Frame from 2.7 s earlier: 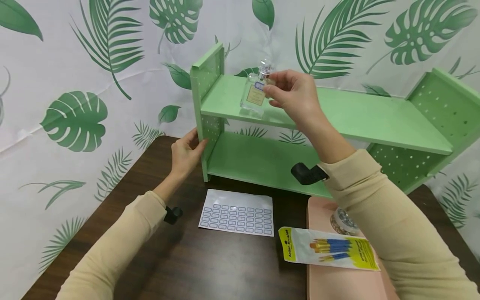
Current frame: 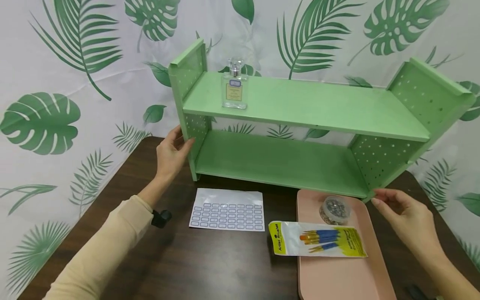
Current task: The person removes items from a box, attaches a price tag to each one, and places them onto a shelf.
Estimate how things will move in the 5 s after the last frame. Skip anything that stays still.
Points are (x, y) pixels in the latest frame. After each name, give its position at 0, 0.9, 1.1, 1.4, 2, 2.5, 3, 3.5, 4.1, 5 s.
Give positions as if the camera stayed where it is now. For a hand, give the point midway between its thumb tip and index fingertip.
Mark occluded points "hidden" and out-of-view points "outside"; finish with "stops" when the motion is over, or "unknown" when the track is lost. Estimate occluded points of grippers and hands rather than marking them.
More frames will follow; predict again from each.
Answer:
yellow and clear pack of paintbrushes: (318, 239) (318, 239) (318, 239) (318, 239) (320, 238) (320, 239) (311, 238) (277, 237) (244, 244) (235, 249)
left hand: (192, 132) (207, 173) (241, 198) (270, 226) (291, 250) (290, 246) (277, 236) (240, 231) (211, 235) (203, 250)
right hand: (376, 195) (376, 221) (375, 224) stops

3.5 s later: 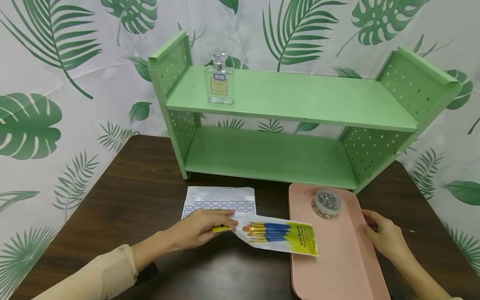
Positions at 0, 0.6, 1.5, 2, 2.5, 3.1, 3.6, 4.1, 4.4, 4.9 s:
yellow and clear pack of paintbrushes: (269, 233) (236, 242) (227, 247) (222, 249) stops
left hand: (230, 230) (201, 236) (193, 251) (188, 207) (187, 194) stops
right hand: (363, 218) (363, 217) (364, 218) (363, 217) (363, 217) (364, 217) (363, 218) (365, 217) (354, 206) (273, 186)

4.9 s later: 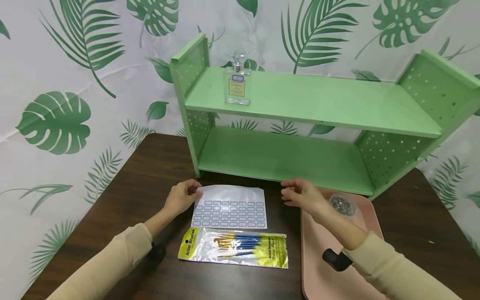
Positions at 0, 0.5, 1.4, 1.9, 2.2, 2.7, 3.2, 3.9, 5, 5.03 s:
white sheet of price labels: (230, 207) (232, 204) (238, 202) (243, 201) (244, 201) (244, 200) (245, 201) stops
left hand: (203, 191) (205, 191) (208, 188) (213, 186) (214, 185) (213, 186) (216, 186) (219, 185) stops
right hand: (285, 187) (269, 191) (275, 189) (282, 188) (285, 187) (283, 175) (248, 179) (229, 190) (227, 194) (227, 195)

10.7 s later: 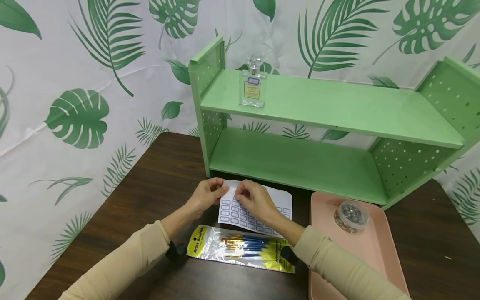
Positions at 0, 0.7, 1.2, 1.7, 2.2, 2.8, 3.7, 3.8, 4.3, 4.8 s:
white sheet of price labels: (256, 208) (253, 207) (247, 204) stops
small blue-bordered price sticker: (237, 195) (238, 194) (249, 192) (260, 201) (266, 210) (267, 218) (271, 219) (270, 220) (266, 223) (264, 225)
left hand: (230, 187) (228, 188) (222, 186) (220, 187) (223, 187) (264, 216) (266, 220) (266, 220) (264, 222) (262, 223)
right hand: (239, 195) (242, 191) (252, 190) (264, 198) (268, 206) (272, 219) (279, 218) (278, 220) (273, 223) (271, 225)

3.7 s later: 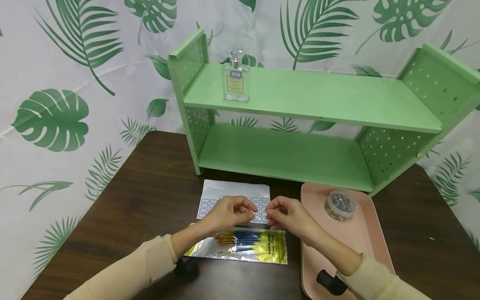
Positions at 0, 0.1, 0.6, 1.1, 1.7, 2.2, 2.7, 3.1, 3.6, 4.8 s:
small blue-bordered price sticker: (262, 214) (260, 215) (256, 218) (255, 220) (253, 227) (250, 231) stops
left hand: (257, 215) (256, 215) (255, 217) (253, 218) (251, 225) (247, 231) stops
right hand: (269, 212) (268, 215) (264, 218) (262, 220) (260, 226) (256, 230) stops

